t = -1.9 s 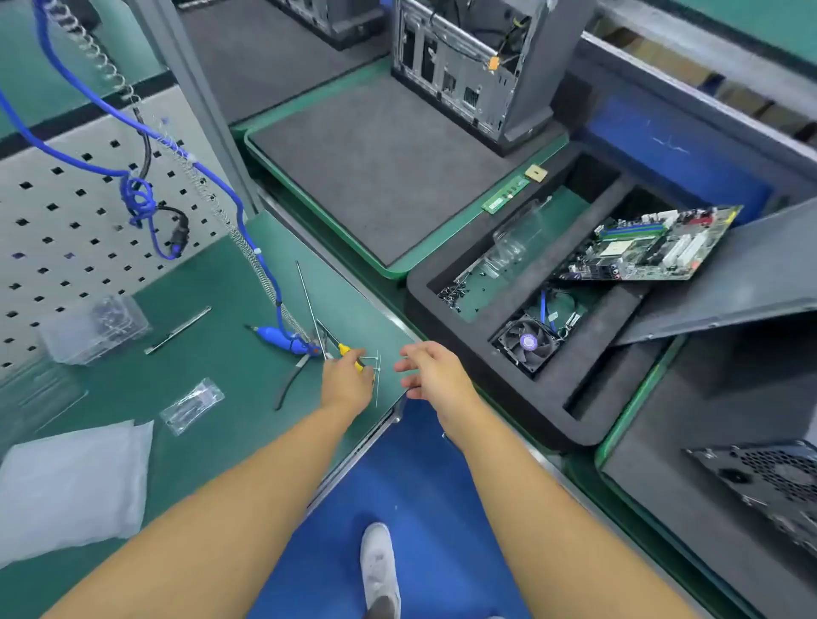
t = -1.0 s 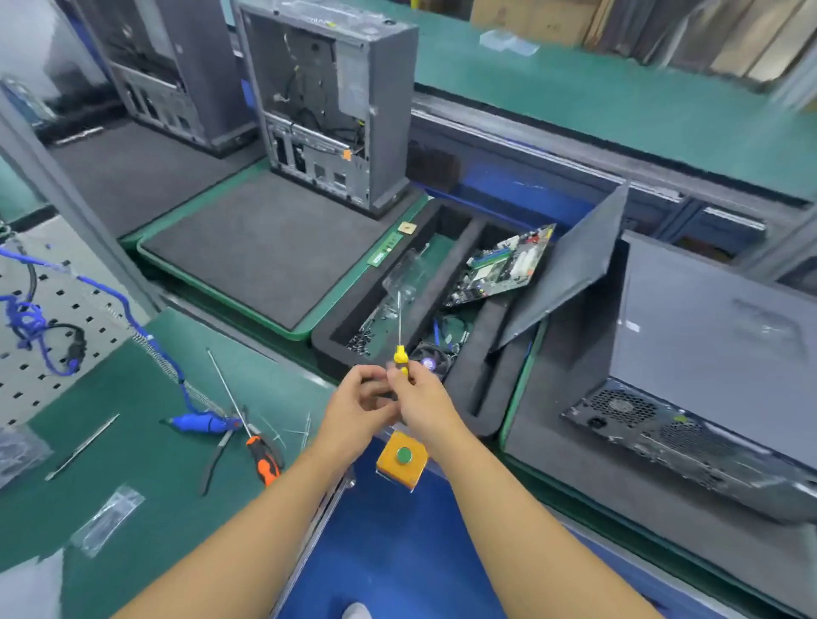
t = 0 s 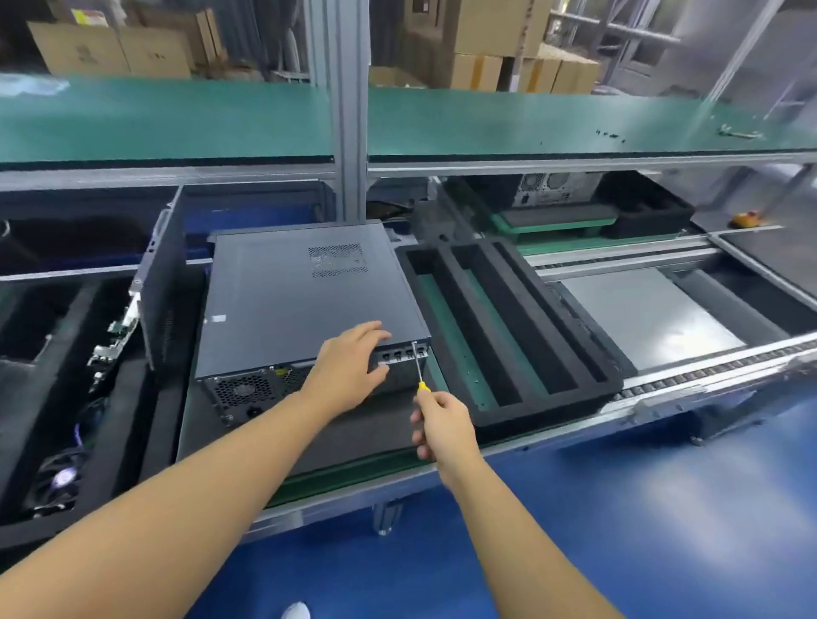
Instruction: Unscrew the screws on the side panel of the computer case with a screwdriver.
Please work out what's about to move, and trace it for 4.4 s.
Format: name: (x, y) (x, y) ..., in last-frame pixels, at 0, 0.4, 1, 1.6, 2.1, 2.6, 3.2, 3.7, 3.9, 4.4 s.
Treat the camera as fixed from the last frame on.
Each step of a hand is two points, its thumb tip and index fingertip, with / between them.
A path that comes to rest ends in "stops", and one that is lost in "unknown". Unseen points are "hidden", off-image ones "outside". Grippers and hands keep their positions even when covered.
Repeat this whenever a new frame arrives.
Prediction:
left hand: (386, 364)/(388, 333) (413, 356)/(415, 337) (411, 350)/(412, 337) (417, 356)/(426, 312) (415, 346)/(425, 313) (414, 345)/(424, 315) (411, 347)/(420, 320) stops
right hand: (422, 392)/(414, 407) (432, 387)/(424, 407) (430, 381)/(424, 402) (428, 379)/(434, 405) (437, 391)/(422, 404) (440, 390)/(430, 409) (443, 384)/(438, 404) (432, 396)/(417, 414) (434, 394)/(443, 401) (438, 389)/(430, 411)

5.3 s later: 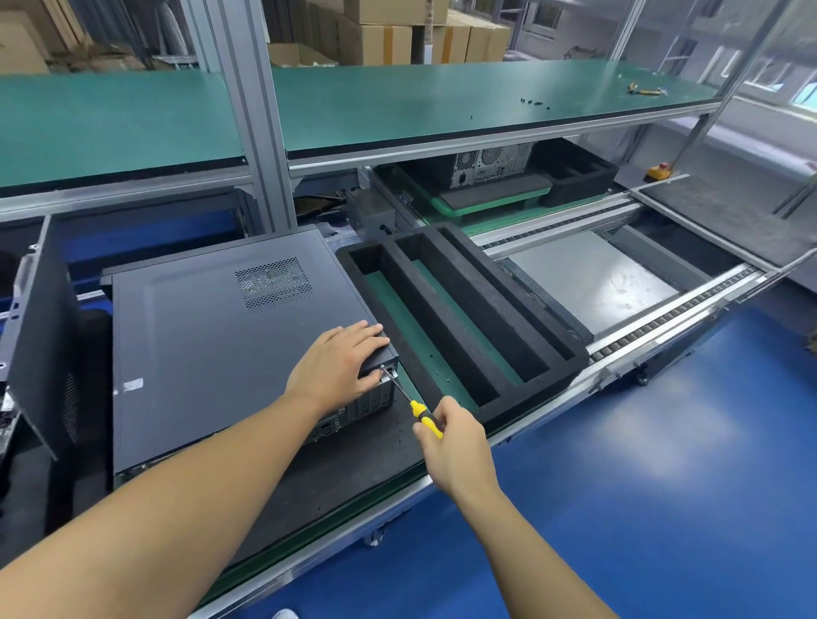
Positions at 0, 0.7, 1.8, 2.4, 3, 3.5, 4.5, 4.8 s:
left hand: (378, 370)/(384, 338) (378, 371)/(383, 338) (376, 372)/(383, 339) (377, 372)/(383, 340) (376, 372)/(383, 339) (374, 374)/(382, 345) (402, 389)/(405, 385) (402, 387)/(401, 383)
right hand: (419, 419)/(438, 428) (421, 410)/(439, 414) (414, 422)/(405, 440) (420, 423)/(403, 446) (413, 415)/(406, 443) (420, 412)/(413, 442) (418, 425)/(423, 434) (411, 414)/(415, 432)

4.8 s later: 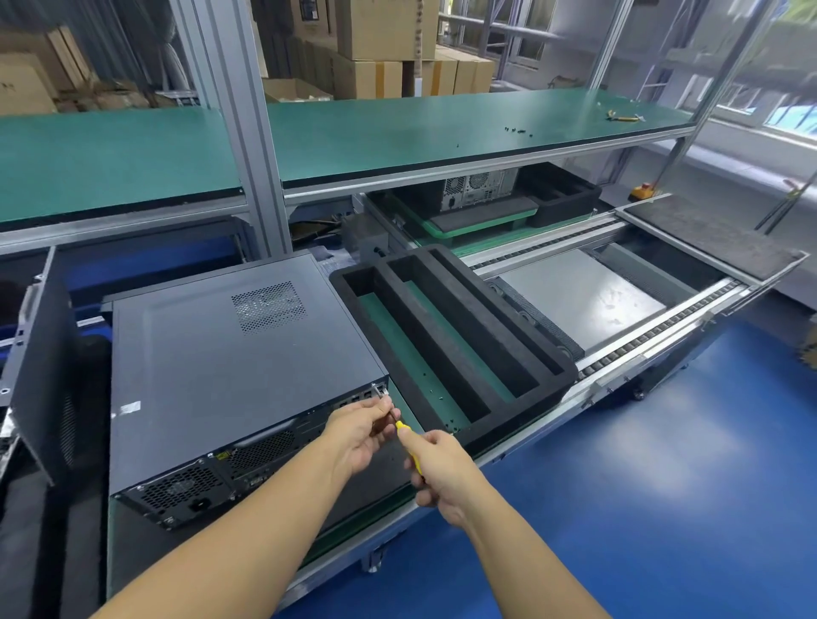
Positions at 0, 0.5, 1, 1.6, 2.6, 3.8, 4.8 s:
yellow and black screwdriver: (402, 428) (401, 430) (411, 433) (316, 480) (239, 520) (222, 529) (229, 519)
left hand: (393, 403)/(392, 400) (374, 382)/(386, 389) (357, 423)/(356, 419) (285, 456)/(311, 440) (234, 483)/(251, 469) (233, 482)/(235, 481) (237, 482)/(234, 482)
right hand: (401, 429)/(405, 448) (397, 434)/(407, 444) (408, 444)/(420, 450) (321, 485)/(316, 498) (239, 522)/(229, 538) (238, 526)/(199, 576) (231, 534)/(248, 538)

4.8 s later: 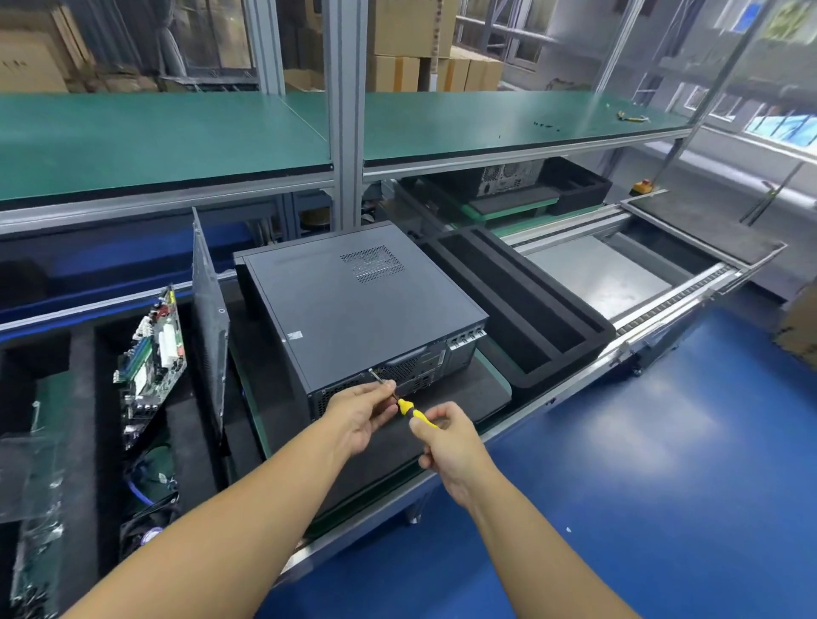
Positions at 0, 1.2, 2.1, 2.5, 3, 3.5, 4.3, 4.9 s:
yellow and black screwdriver: (406, 407) (408, 406) (404, 414) (405, 415) (402, 409) (402, 412) (497, 365) (578, 332)
left hand: (396, 387)/(393, 387) (397, 384)/(391, 386) (386, 387)/(392, 383) (385, 382)/(388, 382) (387, 380)/(388, 379) (370, 366)/(383, 371) (436, 370)/(456, 368) (515, 337)/(522, 336)
right hand: (412, 416)/(421, 421) (414, 411)/(421, 414) (417, 417)/(410, 425) (419, 408)/(405, 428) (404, 414)/(404, 419) (408, 416)/(403, 418) (496, 372)/(478, 371) (574, 330)/(565, 335)

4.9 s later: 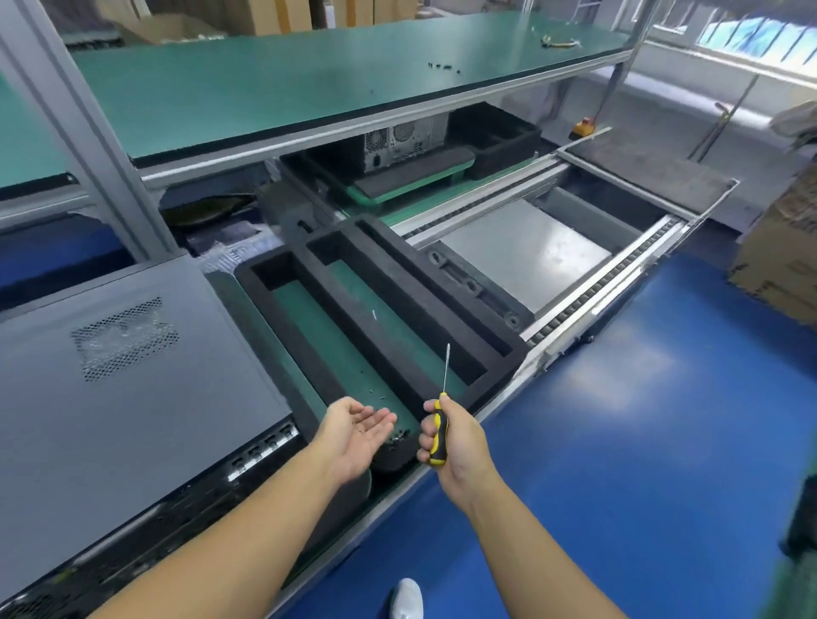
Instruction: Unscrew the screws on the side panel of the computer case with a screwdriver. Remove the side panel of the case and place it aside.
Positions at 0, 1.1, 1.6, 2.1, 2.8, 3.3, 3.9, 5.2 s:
yellow and black screwdriver: (442, 406) (298, 405) (309, 429) (315, 433) stops
dark grey vented side panel: (108, 415) (108, 415) (108, 415) (76, 413) (74, 415) (60, 422) (60, 430) outside
left hand: (364, 411)/(373, 410) (248, 355)/(267, 347) (222, 389)/(231, 360) (176, 491)/(149, 409) (82, 561)/(39, 482) (81, 562)/(42, 482) (78, 560)/(45, 481) outside
right hand: (439, 399)/(425, 410) (300, 414)/(296, 413) (315, 419)/(297, 409) (238, 365)/(221, 358) (112, 514)/(167, 505) (106, 528)/(140, 509) (109, 524)/(128, 513) (50, 528)/outside

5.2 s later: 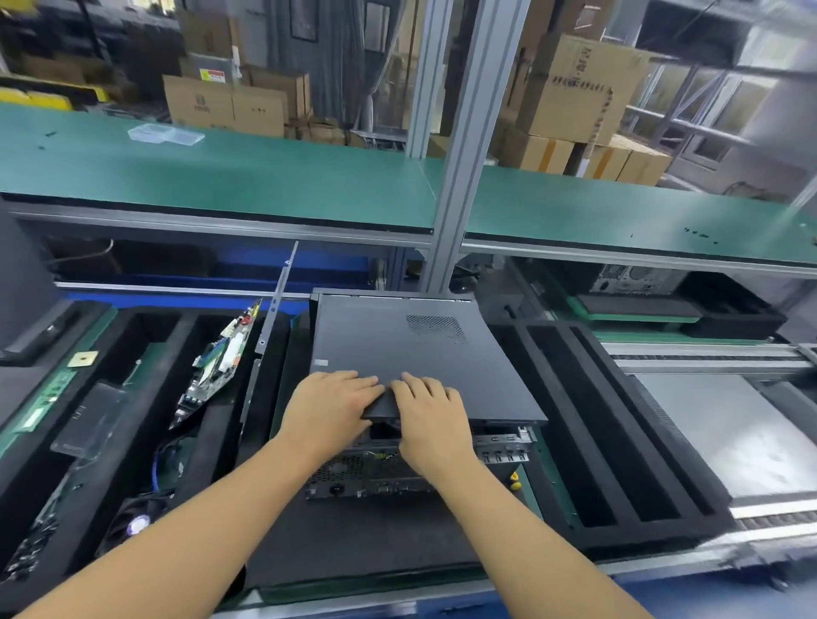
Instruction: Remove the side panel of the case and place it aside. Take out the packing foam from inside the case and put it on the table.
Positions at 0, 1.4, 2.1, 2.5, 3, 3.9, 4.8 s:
dark grey vented side panel: (415, 357) (596, 274) (689, 308) (672, 346) (642, 342) (652, 346) (652, 346)
left hand: (363, 430)/(376, 394) (543, 381)/(546, 382) (603, 373)/(608, 372) (605, 369)/(611, 368) (589, 358)/(593, 358) (532, 342)/(546, 339) (394, 362)/(369, 370)
right hand: (401, 424)/(396, 381) (653, 310)/(649, 296) (744, 313)/(740, 302) (715, 324)/(707, 319) (672, 304)/(663, 294) (562, 323)/(549, 317) (420, 428)/(406, 377)

